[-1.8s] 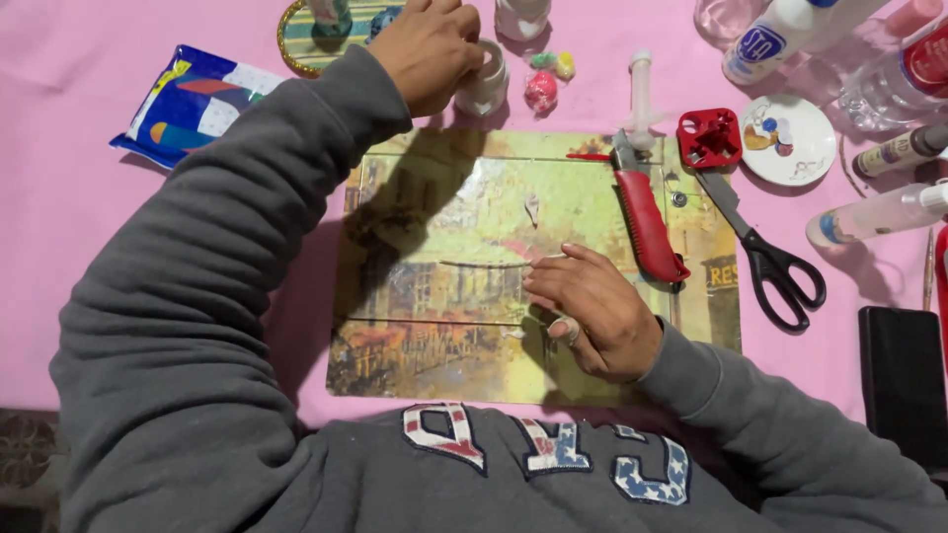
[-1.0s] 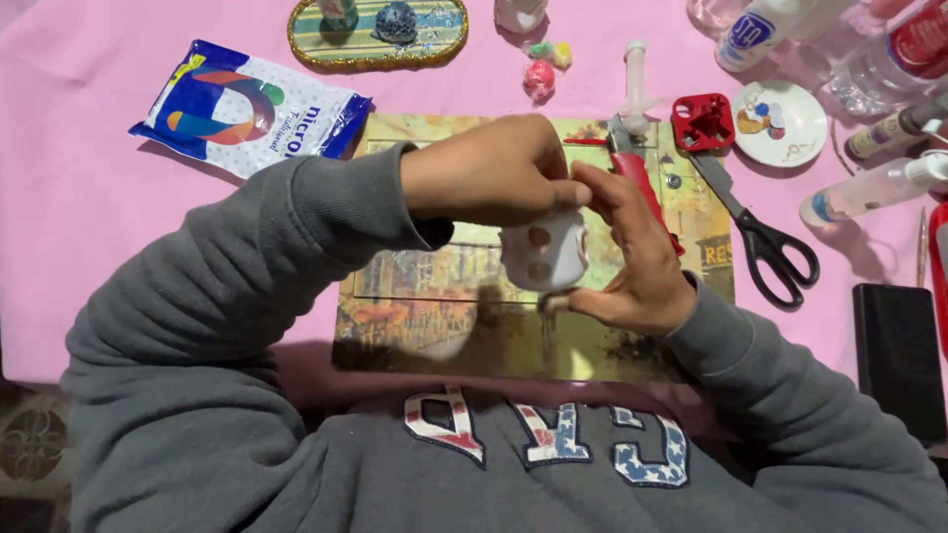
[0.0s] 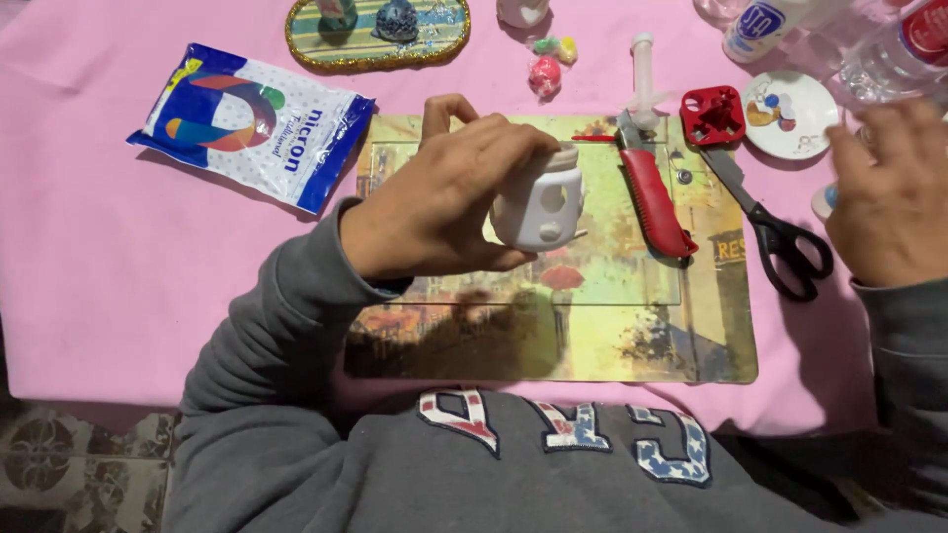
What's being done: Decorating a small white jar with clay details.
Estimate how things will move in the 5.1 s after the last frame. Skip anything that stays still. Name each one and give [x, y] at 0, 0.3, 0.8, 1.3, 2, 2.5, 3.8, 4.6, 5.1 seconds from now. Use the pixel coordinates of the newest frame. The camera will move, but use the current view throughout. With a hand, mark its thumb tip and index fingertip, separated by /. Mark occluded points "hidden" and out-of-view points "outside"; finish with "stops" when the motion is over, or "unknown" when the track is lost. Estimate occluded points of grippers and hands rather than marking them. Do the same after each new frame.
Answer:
small white jar with round cutouts: [539, 198] [540, 207] [569, 230] [580, 299] [579, 300] stops
translucent glue squeeze bottle: [828, 201] [822, 188] [927, 131] [839, 333] [800, 293] [801, 285] [795, 288] [803, 296] [821, 308]
left hand: [536, 246]/[548, 160] [531, 260]/[553, 168] [555, 289]/[583, 187] [563, 352]/[599, 259] [575, 358]/[594, 263] [573, 357]/[594, 266] [569, 362]/[591, 266] stops
right hand: [862, 165]/[838, 126] [840, 160]/[849, 154] [855, 126]/[923, 66] outside/[885, 358] [848, 285]/[839, 289] [824, 271]/[834, 264] [785, 301]/[808, 288] [821, 304]/[823, 287] [824, 318]/[826, 310]

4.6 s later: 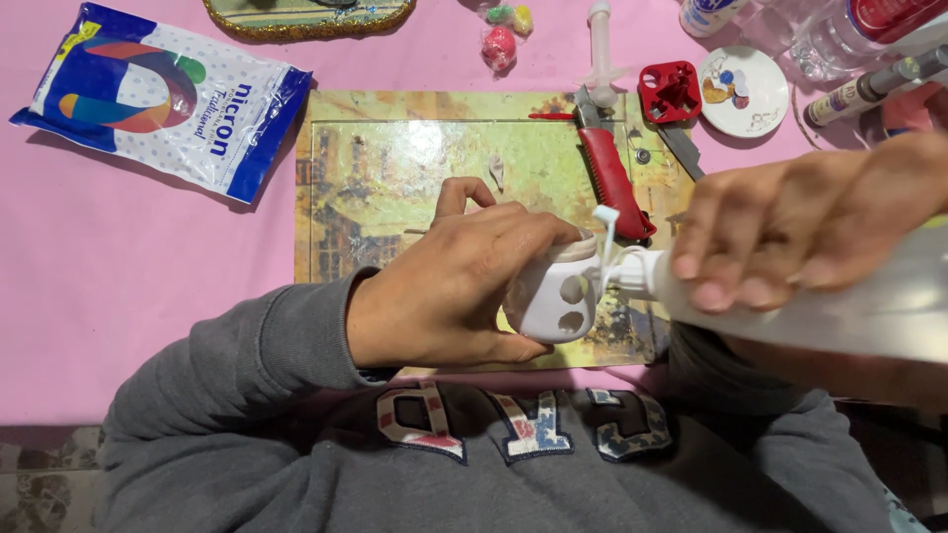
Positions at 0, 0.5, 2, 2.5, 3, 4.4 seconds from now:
translucent glue squeeze bottle: [815, 299] [831, 309] [819, 305] [819, 293] [819, 301] [779, 338]
left hand: [546, 353]/[569, 254] [546, 352]/[565, 254] [542, 349]/[566, 250] [542, 356]/[570, 253] [540, 347]/[563, 247] [533, 324]/[561, 242]
right hand: [803, 294]/[813, 280] [805, 308]/[815, 303] [837, 287]/[811, 293] [799, 257]/[797, 283] [882, 276]/[813, 278] [899, 326]/[727, 315]

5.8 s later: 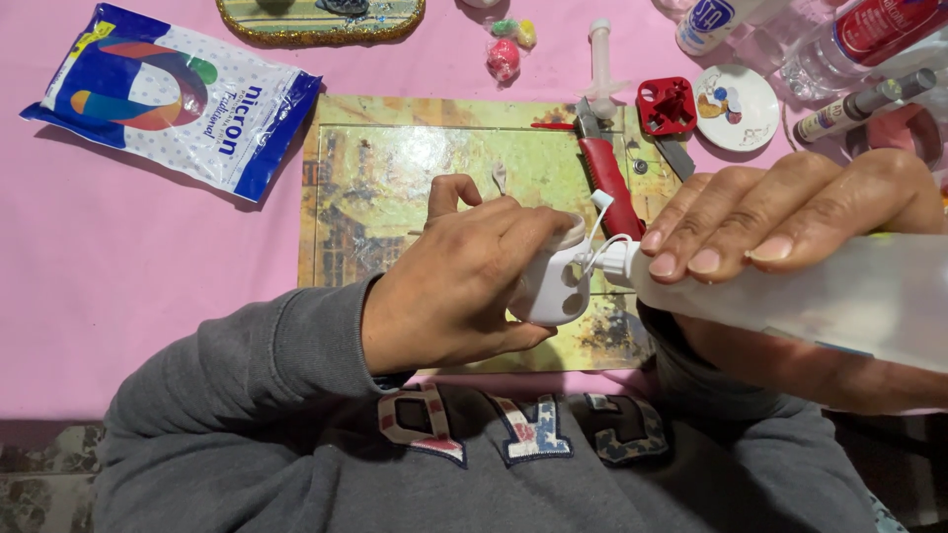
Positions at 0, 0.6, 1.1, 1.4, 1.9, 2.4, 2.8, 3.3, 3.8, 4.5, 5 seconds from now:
small white jar with round cutouts: [551, 278] [545, 274] [548, 276] [548, 276] [542, 266] [542, 263] [542, 265] [542, 262] [541, 262] [538, 258] [536, 252]
translucent glue squeeze bottle: [800, 293] [780, 319] [780, 326] [786, 311] [784, 322] [808, 325] [814, 325] [819, 329] [810, 328] [807, 327] [793, 340]
left hand: [543, 340]/[565, 237] [543, 336]/[554, 235] [540, 338]/[553, 243] [538, 339]/[562, 235] [539, 330]/[555, 220] [544, 325]/[551, 218] [543, 327]/[553, 222] [546, 325]/[552, 219] [539, 330]/[554, 219] [535, 324]/[550, 212] [539, 318]/[545, 208]
right hand: [937, 393]/[779, 252] [947, 397]/[725, 286] outside/[723, 294] outside/[728, 278] [938, 407]/[718, 290] outside/[826, 287] [932, 452]/[825, 290] [947, 434]/[800, 300] [895, 420]/[789, 298] [912, 419]/[787, 296] [888, 361]/[766, 324]

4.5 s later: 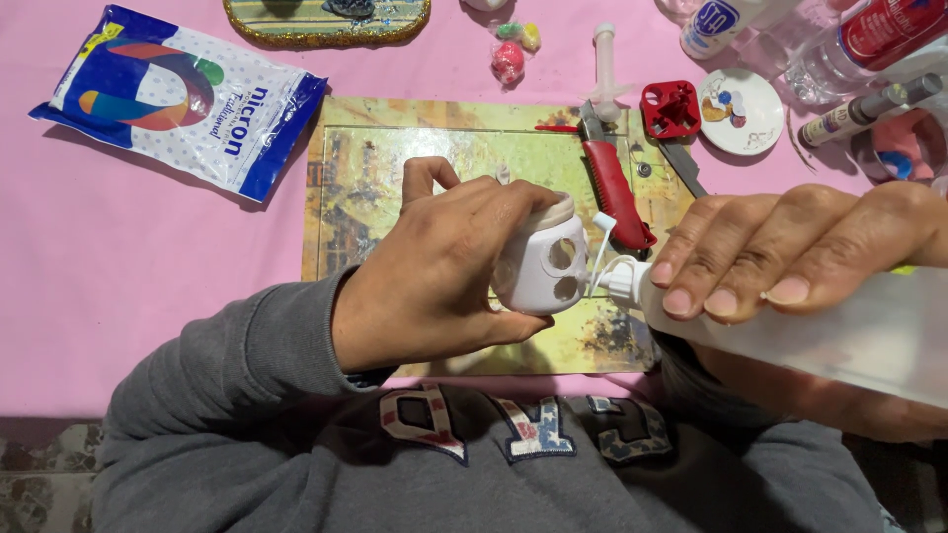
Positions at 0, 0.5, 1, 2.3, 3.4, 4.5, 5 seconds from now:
small white jar with round cutouts: [541, 259] [539, 253] [545, 259] [533, 232] [536, 226] [530, 244] [526, 255]
translucent glue squeeze bottle: [807, 326] [795, 339] [787, 352] [758, 127] [922, 165] [867, 227] [867, 227]
left hand: [538, 325]/[553, 213] [542, 319]/[549, 209] [561, 320]/[555, 212] [542, 301]/[534, 199] [530, 301]/[552, 173] [532, 310]/[552, 185] [519, 323]/[549, 201]
right hand: [913, 418]/[788, 295] [889, 359]/[766, 322] [897, 309]/[728, 330] [761, 144]/[838, 147] [840, 167]/[845, 174] [557, 196]/[559, 175] [661, 281]/[639, 282]

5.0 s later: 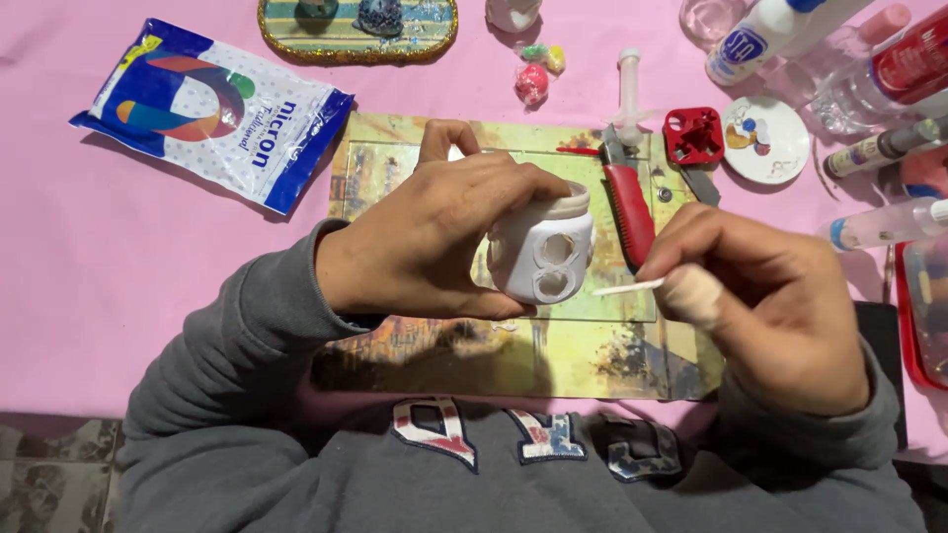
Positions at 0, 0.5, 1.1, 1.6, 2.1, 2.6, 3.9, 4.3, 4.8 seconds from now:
small white jar with round cutouts: [542, 249] [546, 252] [546, 255] [546, 257] [550, 264] [548, 271] [512, 281] stops
thin white clay strip: [630, 287] [603, 274] [616, 274] [591, 276] [593, 280] [585, 282] [536, 282] stops
left hand: [534, 315]/[566, 198] [546, 311]/[571, 208] [546, 309]/[569, 210] [545, 311]/[570, 213] [531, 306]/[576, 220] [532, 329]/[572, 228] [510, 341]/[526, 246] [514, 303]/[510, 255] [518, 303]/[511, 261]
right hand: [673, 275]/[651, 277] [625, 270]/[629, 271] [579, 263]/[614, 273] [610, 277]/[617, 240] [646, 278]/[648, 257] [618, 290]/[644, 267] [536, 328]/[540, 217] [517, 318]/[527, 230] [549, 344]/[522, 232]

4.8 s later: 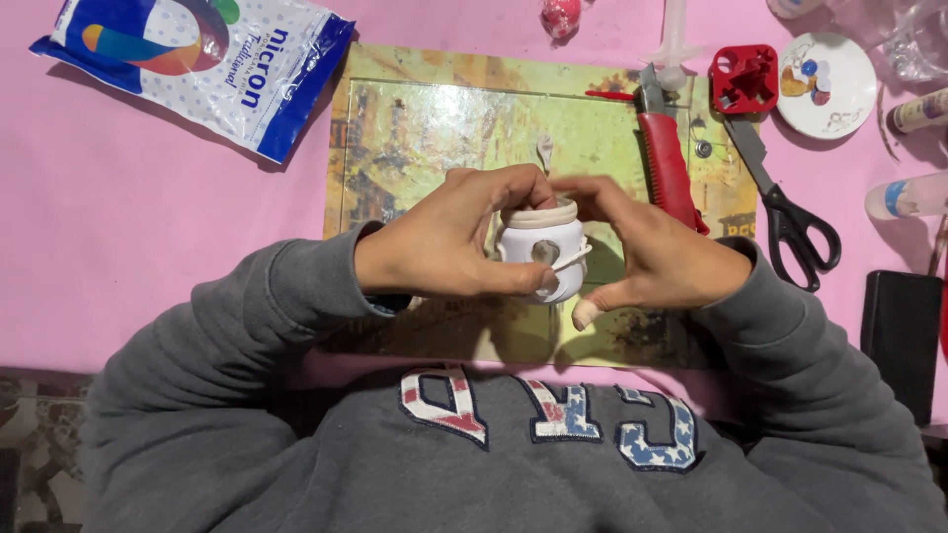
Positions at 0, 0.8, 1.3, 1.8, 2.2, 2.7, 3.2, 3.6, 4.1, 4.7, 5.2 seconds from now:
small white jar with round cutouts: [542, 250] [538, 241] [539, 237] [540, 239] [541, 238] [538, 235] [538, 232] [536, 233] stops
thin white clay strip: [572, 258] [578, 253] [563, 259] [554, 260] [548, 260] [549, 264] [557, 256] [552, 268] [554, 265] [555, 261] [547, 255]
left hand: [550, 274]/[545, 227] [547, 270]/[541, 232] [548, 271]/[532, 233] [529, 271]/[531, 240] [528, 266]/[527, 241] [535, 257]/[529, 237] [547, 255]/[530, 231] [537, 251]/[528, 232] [540, 260]/[527, 229] [542, 268]/[530, 228] [536, 260]/[519, 221]
right hand: [578, 316]/[556, 191] [609, 265]/[591, 265] [566, 282]/[568, 270] [561, 275]/[564, 264] [555, 276]/[561, 258] [565, 291]/[561, 271] [567, 291]/[565, 270] [564, 292]/[566, 276] [567, 278]/[575, 273] [567, 268]/[578, 266] [572, 272]/[578, 257]

